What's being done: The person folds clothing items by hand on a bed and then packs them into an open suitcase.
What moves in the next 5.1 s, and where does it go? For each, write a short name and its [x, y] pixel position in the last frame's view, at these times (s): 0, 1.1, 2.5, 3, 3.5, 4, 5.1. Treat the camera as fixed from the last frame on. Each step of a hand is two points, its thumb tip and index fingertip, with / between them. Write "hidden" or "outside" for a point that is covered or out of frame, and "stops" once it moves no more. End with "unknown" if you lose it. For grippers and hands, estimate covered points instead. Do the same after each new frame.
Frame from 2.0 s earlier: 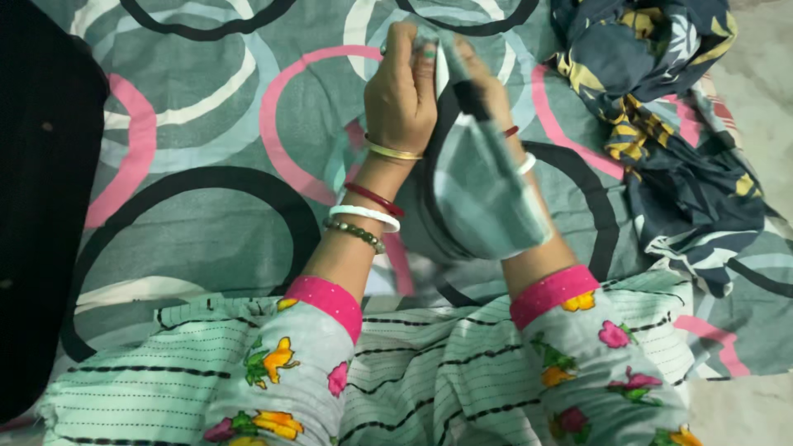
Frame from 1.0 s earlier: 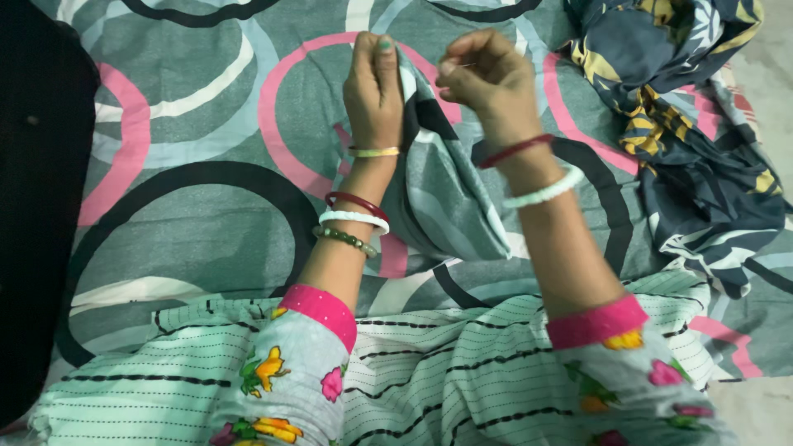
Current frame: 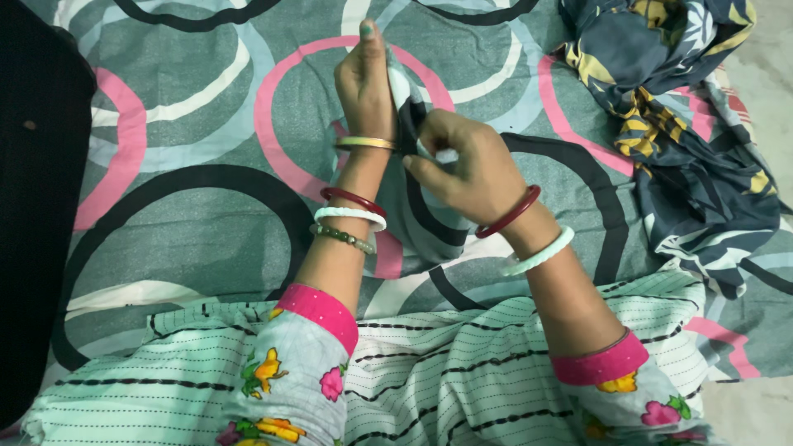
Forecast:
grey-green cloth with pink, black and white ring pattern: [418, 173] [418, 144] [435, 194] [408, 187] [403, 177] [405, 163] [391, 144]
left hand: [364, 35]/[381, 80] outside/[348, 25] [456, 137]/[444, 122] [391, 129]/[383, 109] [389, 116]/[391, 97] [334, 98]/[336, 93] [294, 75]/[303, 77]
right hand: [410, 165]/[429, 151] [477, 178]/[491, 125] [462, 129]/[475, 101] [464, 178]/[471, 144] [481, 144]/[483, 129] [520, 119]/[502, 122] [499, 140]/[500, 129]

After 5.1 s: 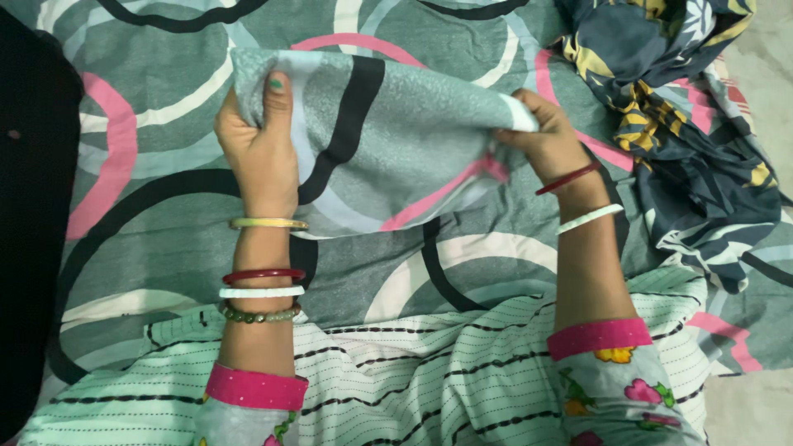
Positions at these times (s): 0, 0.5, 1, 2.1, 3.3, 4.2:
grey-green cloth with pink, black and white ring pattern: [387, 142] [392, 205] [390, 207] [390, 205] [390, 210] [393, 202]
left hand: [283, 75]/[294, 75] [299, 149]/[294, 148] [318, 177]/[305, 167] [376, 191]/[346, 154] [392, 233]/[370, 187] [389, 191]/[387, 202]
right hand: [498, 135]/[498, 124] [466, 146]/[480, 120] [469, 150]/[473, 144] [438, 165]/[467, 131] [463, 205]/[487, 194] [432, 187]/[443, 148]

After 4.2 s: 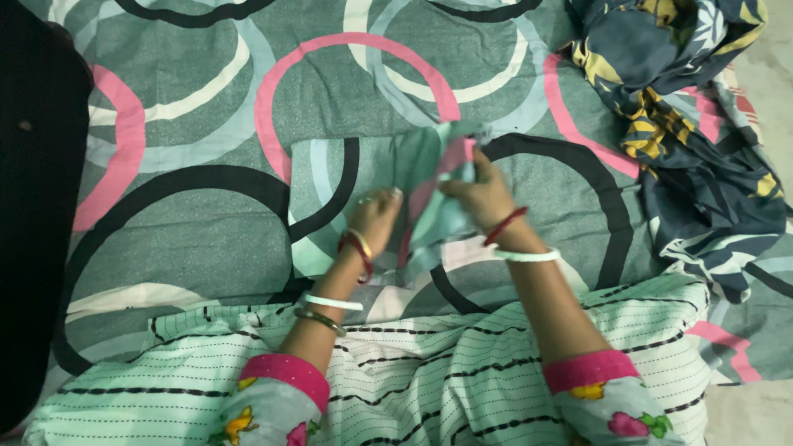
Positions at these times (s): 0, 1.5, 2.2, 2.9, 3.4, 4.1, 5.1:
grey-green cloth with pink, black and white ring pattern: [403, 201] [347, 203] [380, 202] [379, 193] [379, 199] [385, 177] [395, 189]
left hand: [399, 190]/[396, 201] [328, 199]/[294, 199] [349, 199]/[347, 194] [356, 201]/[355, 195] [353, 193]/[355, 186] [350, 196]/[347, 145] [352, 162]/[353, 151]
right hand: [442, 187]/[454, 148] [381, 204]/[402, 183] [421, 198]/[427, 193] [411, 205]/[407, 183] [415, 193]/[408, 186] [424, 195]/[423, 136] [439, 159]/[433, 147]

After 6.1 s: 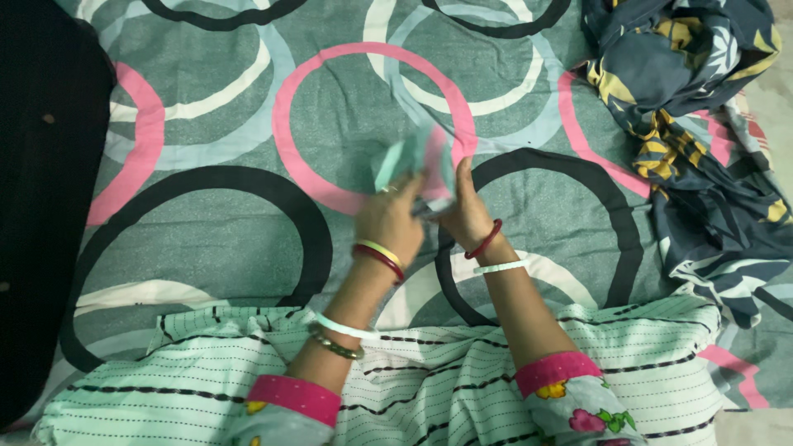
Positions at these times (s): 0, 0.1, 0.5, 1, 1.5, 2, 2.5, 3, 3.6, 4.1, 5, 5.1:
grey-green cloth with pink, black and white ring pattern: [419, 170] [422, 176] [421, 181] [415, 195] [422, 206] [399, 185] [401, 190] [396, 182] [401, 170] [400, 197] [414, 173] [407, 182]
left hand: [412, 213]/[423, 173] [428, 226]/[434, 181] [413, 196]/[393, 173] [389, 168]/[365, 162] [390, 185]/[402, 184] [392, 175]/[387, 163] [382, 177]/[378, 171] [390, 180]/[384, 167] [392, 173]/[391, 171] [346, 161]/[364, 185] [396, 184]/[397, 176] [387, 175]/[383, 168]
right hand: [469, 163]/[434, 161] [468, 169]/[433, 164] [452, 182]/[438, 178] [442, 197]/[432, 172] [449, 194]/[438, 178] [400, 193]/[425, 164] [423, 187]/[427, 160] [410, 195]/[410, 154] [385, 219]/[381, 186] [408, 195]/[408, 179] [425, 203]/[423, 167] [421, 212]/[417, 178]

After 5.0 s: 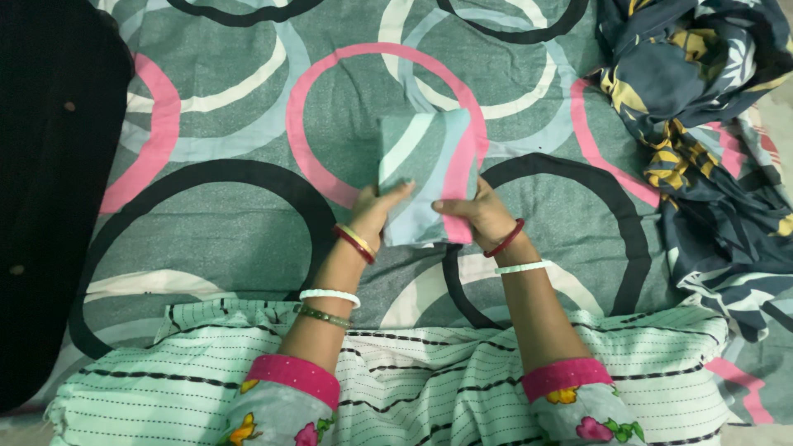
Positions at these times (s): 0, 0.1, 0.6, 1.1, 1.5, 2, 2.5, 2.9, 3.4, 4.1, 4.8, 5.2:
grey-green cloth with pink, black and white ring pattern: [428, 176] [420, 185] [427, 211] [428, 215] [426, 217] [427, 219] [411, 180] [419, 174] [157, 152] outside outside outside
left hand: [408, 186]/[409, 179] [401, 176]/[396, 169] [410, 177]/[413, 179] [405, 173]/[404, 178] [403, 171]/[409, 177] [399, 171]/[409, 178] [403, 173]/[401, 175] [422, 184]/[417, 177] [190, 163]/[172, 137] outside outside outside
right hand: [437, 207]/[437, 170] [433, 215]/[430, 182] [443, 184]/[442, 174] [452, 174]/[445, 175] [451, 173]/[443, 175] [457, 168]/[447, 170] [427, 207]/[427, 175] [435, 201]/[435, 173] [244, 193]/[222, 127] outside outside outside

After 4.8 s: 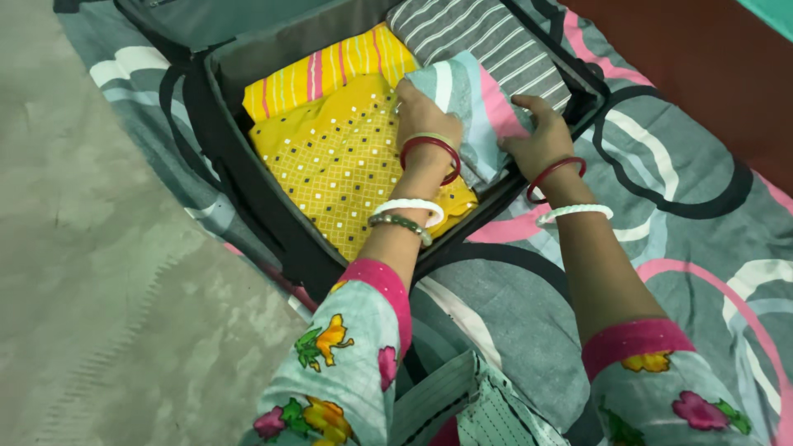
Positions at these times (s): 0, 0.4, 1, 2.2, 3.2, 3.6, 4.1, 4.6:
grey-green cloth with pink, black and white ring pattern: [468, 114] [479, 116] [469, 109] [467, 118] [471, 118] [472, 153] [472, 153] hidden
left hand: [447, 115]/[405, 83] [466, 116]/[469, 49] [474, 157]/[455, 82] [470, 158]/[455, 98] [471, 162]/[465, 119] [517, 245]/[514, 200] outside/[690, 407] outside
right hand: [501, 142]/[517, 99] [497, 149]/[503, 106] [464, 162]/[496, 115] [458, 177]/[491, 130] [471, 185]/[485, 151] [497, 281]/[512, 222] outside/[671, 432] outside

